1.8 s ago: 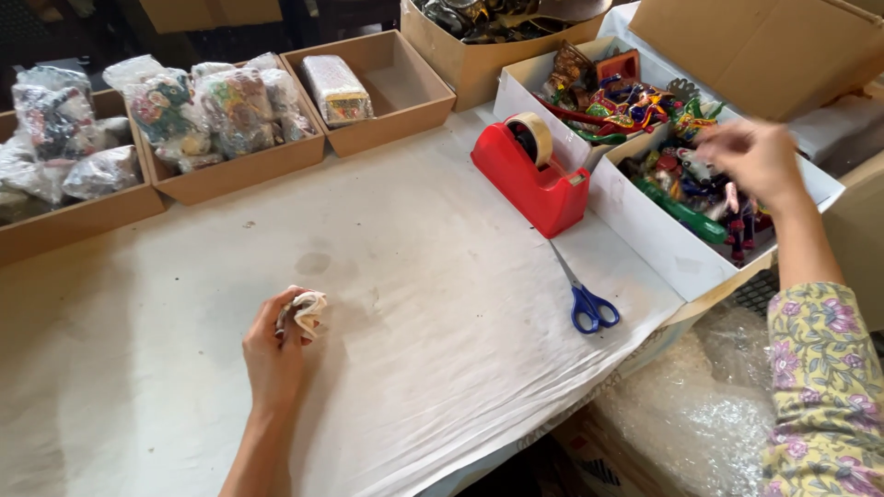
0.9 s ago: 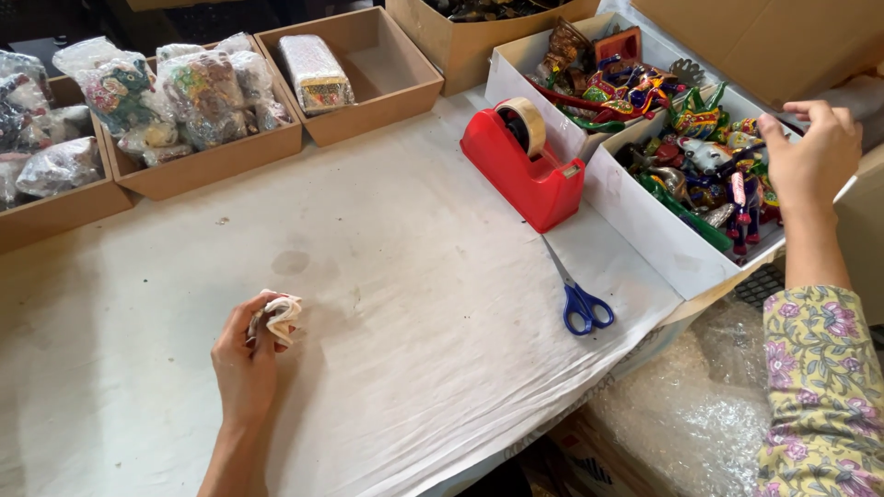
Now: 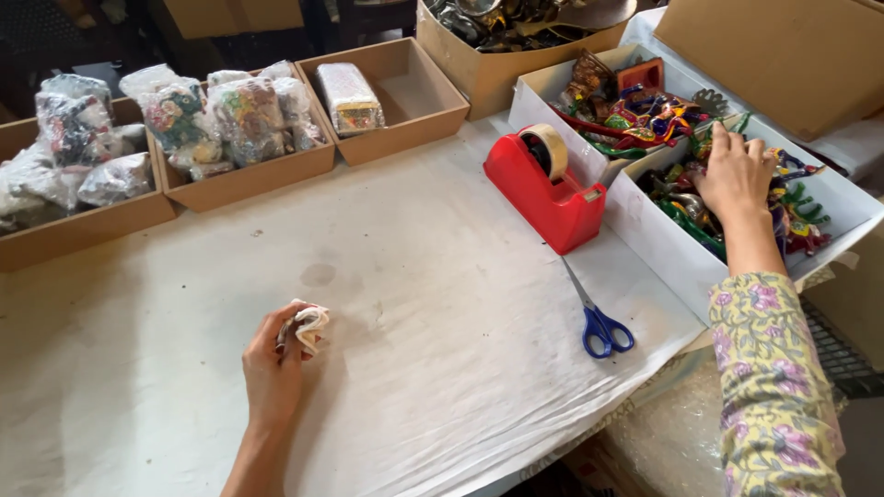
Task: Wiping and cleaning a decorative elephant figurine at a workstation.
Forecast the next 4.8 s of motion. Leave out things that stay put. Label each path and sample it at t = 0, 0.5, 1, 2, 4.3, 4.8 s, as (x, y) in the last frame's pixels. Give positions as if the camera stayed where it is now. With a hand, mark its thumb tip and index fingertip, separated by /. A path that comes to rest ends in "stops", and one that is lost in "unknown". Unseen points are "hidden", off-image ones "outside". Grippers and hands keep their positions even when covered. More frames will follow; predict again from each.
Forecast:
white cleaning cloth: (308, 327) (312, 327) (334, 316) (319, 298) (324, 283) (376, 240)
green painted animal figurine: (716, 139) (727, 139) (605, 178) (318, 271) (309, 259) (328, 241)
left hand: (295, 332)/(303, 305) (300, 328)/(308, 303) (316, 324)/(322, 298) (316, 305)/(286, 274) unknown

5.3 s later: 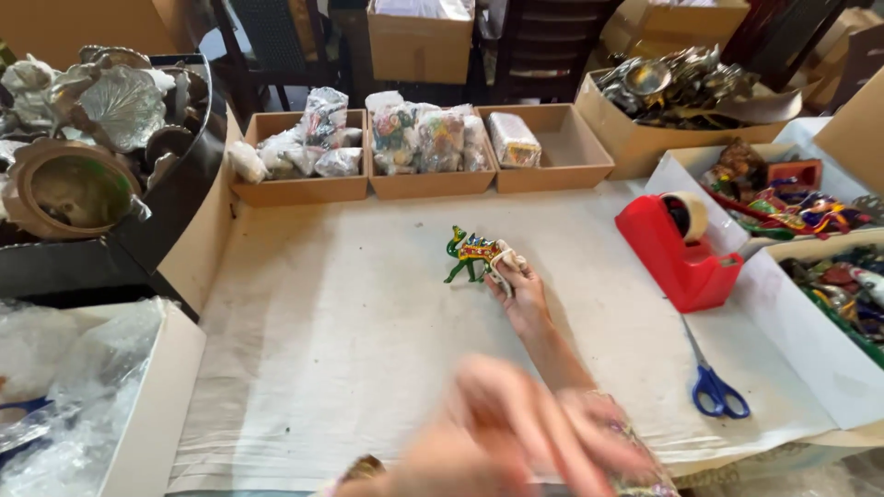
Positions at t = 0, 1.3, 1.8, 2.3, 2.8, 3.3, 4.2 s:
white cleaning cloth: (507, 265) (460, 247) (479, 248) (466, 254) (448, 292) (452, 292) (459, 296)
green painted animal figurine: (472, 253) (456, 271) (467, 265) (463, 270) (466, 260) stops
left hand: (533, 478)/(547, 481) (444, 249)/(461, 256) (445, 252)/(461, 257) (445, 249)/(462, 253) (443, 251)/(460, 250) stops
right hand: (502, 262)/(503, 251) (477, 260)/(470, 233) (494, 262)/(480, 240) (477, 263)/(463, 246) (457, 300)/(445, 297) (460, 301)/(446, 296) (478, 298)/(462, 302)

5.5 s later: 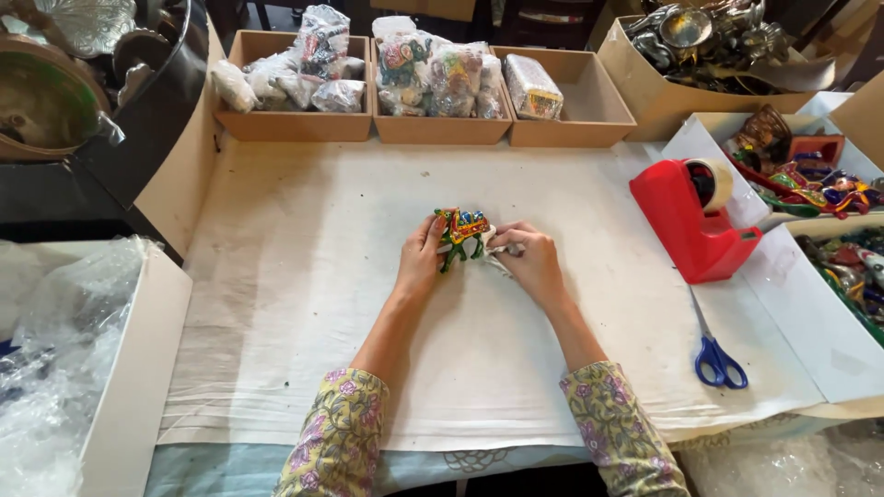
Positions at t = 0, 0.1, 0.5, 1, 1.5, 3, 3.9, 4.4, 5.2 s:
white cleaning cloth: (496, 251) (497, 253) (488, 240) (498, 246) (500, 255) hidden (453, 209) (450, 204) (433, 219)
green painted animal figurine: (463, 231) (461, 231) (455, 230) (459, 231) (483, 237) (485, 235) (446, 233) (442, 230) (466, 230)
left hand: (440, 217)/(457, 212) (439, 218)/(457, 213) (431, 213)/(443, 213) (474, 227)/(448, 213) (498, 245)/(465, 214) (491, 243)/(493, 224) (426, 219)/(454, 202) stops
right hand: (497, 247)/(494, 240) (498, 249)/(492, 240) (491, 229)/(481, 215) (503, 230)/(491, 227) (507, 223)/(492, 225) (509, 214)/(505, 244) (452, 257)/(467, 210) (444, 260)/(466, 209) (429, 295)/(436, 229)

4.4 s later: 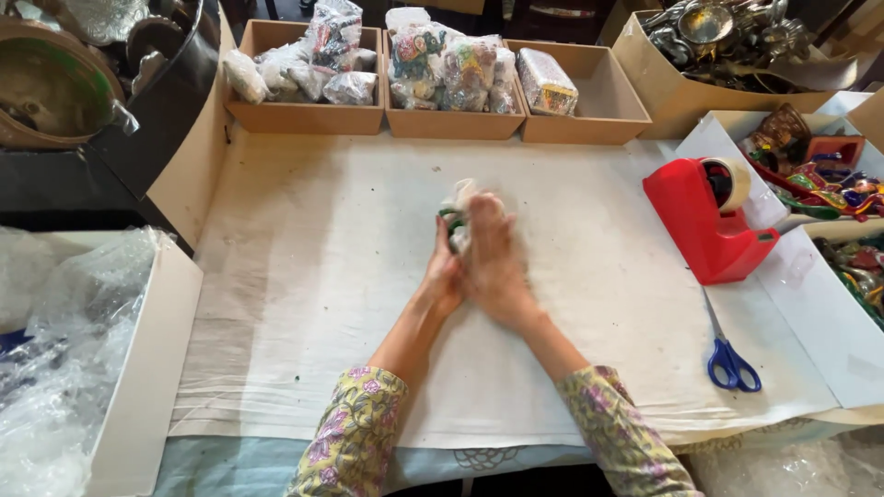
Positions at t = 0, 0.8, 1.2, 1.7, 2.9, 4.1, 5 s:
white cleaning cloth: (464, 202) (447, 217) (477, 253) (498, 236) (480, 262) (500, 250) (476, 217)
green painted animal figurine: (454, 228) (478, 228) (443, 218) (471, 234) (462, 229) (468, 230) (466, 238)
left hand: (438, 220)/(472, 205) (437, 217)/(471, 200) (402, 208)/(436, 187) (439, 213)/(468, 201) (435, 210)/(464, 196) (438, 207)/(464, 193) (447, 208)/(470, 194)
right hand: (456, 258)/(480, 208) (441, 293)/(450, 227) (497, 258)/(492, 255) (504, 247)/(500, 238) (495, 260)/(474, 258) (511, 244)/(501, 241) (480, 237)/(478, 205)

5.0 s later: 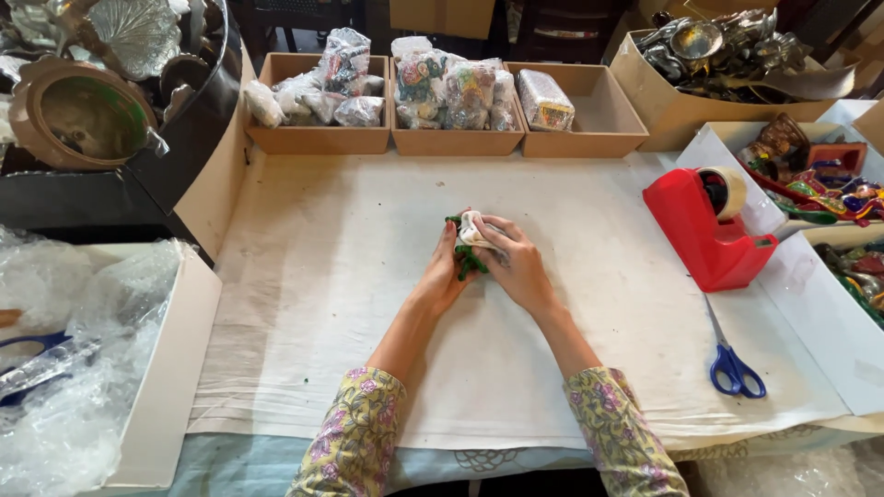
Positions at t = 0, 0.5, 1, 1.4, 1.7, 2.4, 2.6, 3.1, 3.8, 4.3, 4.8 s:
white cleaning cloth: (472, 231) (482, 290) (476, 249) (513, 234) (545, 226) (542, 226) (498, 226) (519, 225) (549, 226) (506, 263) (515, 249)
green painted animal figurine: (466, 251) (469, 240) (464, 239) (491, 248) (484, 246) (492, 252) (485, 257) (499, 258) (484, 248) stops
left hand: (446, 223)/(469, 209) (444, 220)/(465, 208) (431, 219)/(466, 206) (469, 234)/(482, 224) (481, 239)/(472, 224) (492, 250)/(482, 222) (493, 254)/(481, 224) (502, 257)/(492, 229) (484, 240)/(470, 216) (471, 241)/(467, 224) (475, 241)/(483, 225)
right hand: (477, 250)/(474, 219) (487, 282)/(480, 272) (479, 266)/(468, 234) (509, 232)/(498, 233) (549, 215)/(541, 220) (556, 219)/(540, 219) (502, 231)/(501, 212) (531, 223)/(523, 221) (551, 216)/(552, 211) (511, 262)/(502, 252) (512, 240)/(507, 231)

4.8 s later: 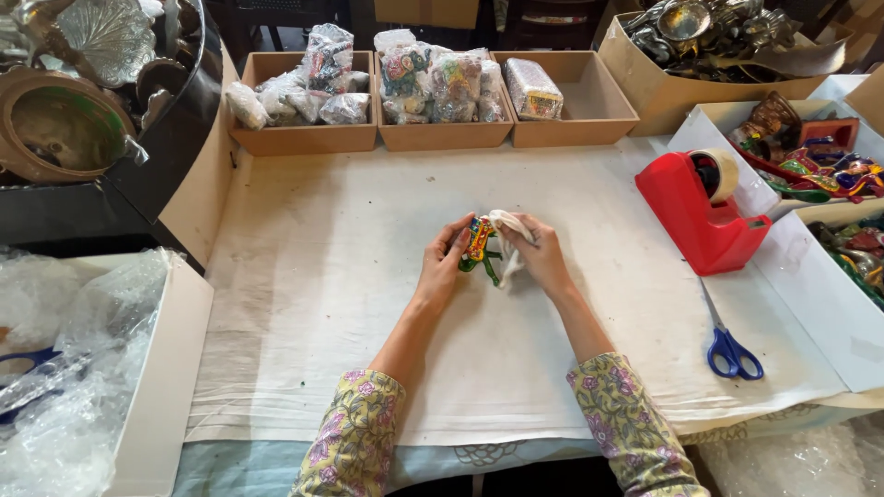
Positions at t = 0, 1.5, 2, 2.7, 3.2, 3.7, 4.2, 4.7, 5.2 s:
white cleaning cloth: (508, 237) (511, 220) (495, 242) (513, 234) (508, 231) (494, 227) (520, 222) (489, 249) (490, 245)
green painted animal figurine: (479, 244) (481, 223) (462, 238) (454, 225) (480, 245) (454, 227) stops
left hand: (468, 231)/(475, 215) (479, 234)/(471, 199) (474, 231)/(460, 218) (459, 227)/(432, 226) (490, 253)/(469, 229) (461, 229)/(433, 227) (463, 231)/(436, 227) (474, 241)/(446, 234) (464, 236)/(442, 231)
right hand: (505, 229)/(500, 220) (505, 219)/(506, 218) (488, 232)/(498, 214) (521, 209)/(495, 202) (520, 213)/(517, 211) (489, 225)/(478, 229) (538, 206)/(522, 205) (490, 242)/(491, 236) (482, 249)/(482, 226)

